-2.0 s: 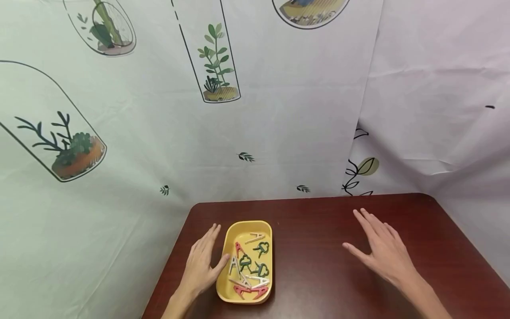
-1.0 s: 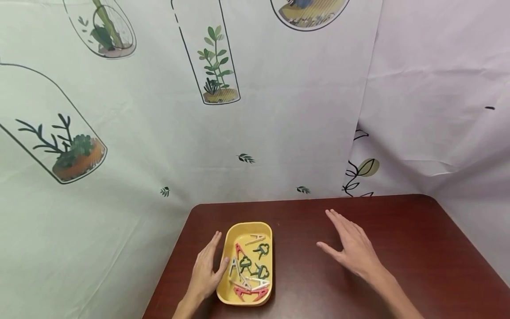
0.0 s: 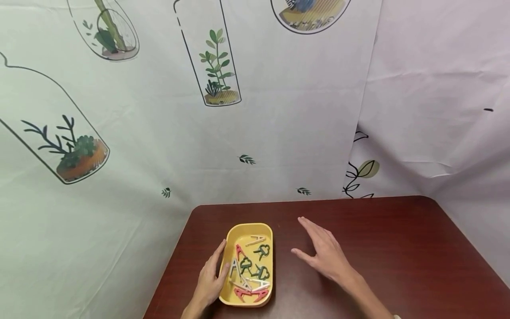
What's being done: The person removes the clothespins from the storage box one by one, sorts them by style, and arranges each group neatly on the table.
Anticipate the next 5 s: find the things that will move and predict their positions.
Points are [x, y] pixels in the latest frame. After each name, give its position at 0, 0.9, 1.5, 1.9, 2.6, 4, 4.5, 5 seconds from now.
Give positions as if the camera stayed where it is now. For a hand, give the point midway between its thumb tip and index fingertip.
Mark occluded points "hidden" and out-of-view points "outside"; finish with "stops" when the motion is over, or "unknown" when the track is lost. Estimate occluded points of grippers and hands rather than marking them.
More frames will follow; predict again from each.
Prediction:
right hand: [293, 237] [259, 250] [243, 254] [235, 249] [234, 240] [231, 250] stops

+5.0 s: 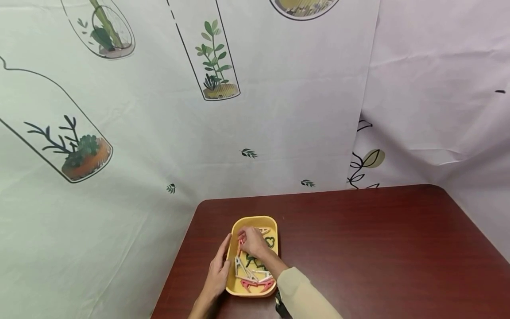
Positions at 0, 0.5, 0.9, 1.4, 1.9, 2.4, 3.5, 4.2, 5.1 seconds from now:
pink-red clothespin: [241, 244] [239, 245] [239, 245] [239, 243] [238, 241] [239, 236] [263, 216] [306, 223] [315, 234]
right hand: [235, 244] [232, 246] [231, 245] [230, 242] [230, 240] [231, 234] [262, 210] [306, 216] [313, 230]

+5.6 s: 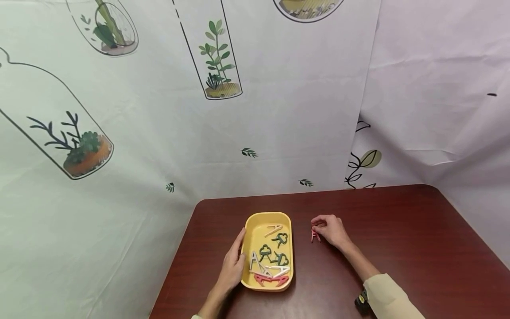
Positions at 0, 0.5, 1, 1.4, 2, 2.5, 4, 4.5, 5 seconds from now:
yellow storage box: [268, 251] [272, 247] [275, 243] stops
pink-red clothespin: [261, 279] [261, 279] [261, 279] [261, 279] [261, 279] [261, 279] [261, 279] [261, 279] [288, 268]
left hand: [240, 244] [245, 239] [247, 236] [248, 234] stops
right hand: [311, 228] [311, 228] [313, 225] [315, 223] [306, 200] [283, 205] [263, 266] [264, 269] [263, 270]

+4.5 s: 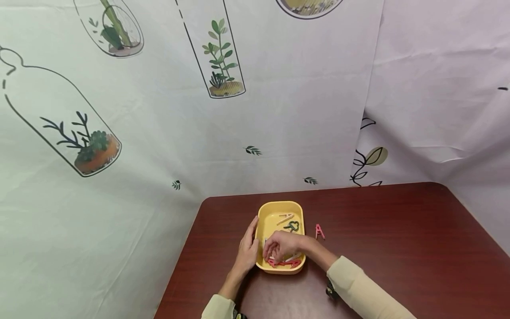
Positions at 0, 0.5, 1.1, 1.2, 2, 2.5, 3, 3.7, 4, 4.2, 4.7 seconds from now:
pink-red clothespin: [273, 262] [272, 262] [269, 262] [268, 262] [267, 260] [266, 261] [265, 260] [270, 244] [279, 230] [286, 224] [298, 214]
right hand: [267, 266] [267, 267] [264, 266] [263, 265] [261, 264] [258, 264] [257, 261] [263, 240] [274, 225] [281, 218] [295, 210]

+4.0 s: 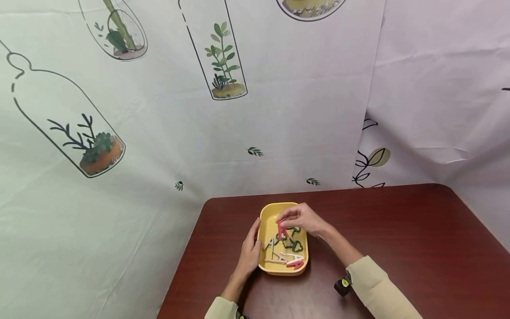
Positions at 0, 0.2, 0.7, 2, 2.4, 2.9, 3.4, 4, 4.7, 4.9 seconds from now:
pink-red clothespin: [281, 230] [288, 225] [300, 215] [330, 223] [333, 228] [334, 233] stops
right hand: [276, 226] [283, 219] [297, 210] [327, 217] [331, 221] [330, 227] stops

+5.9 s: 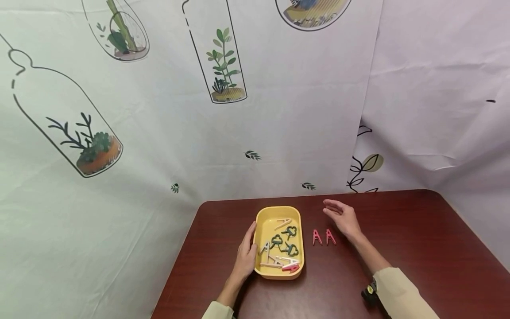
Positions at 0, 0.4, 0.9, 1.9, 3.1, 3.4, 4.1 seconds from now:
right hand: [323, 207] [306, 208] [288, 227] [284, 263] [287, 271] stops

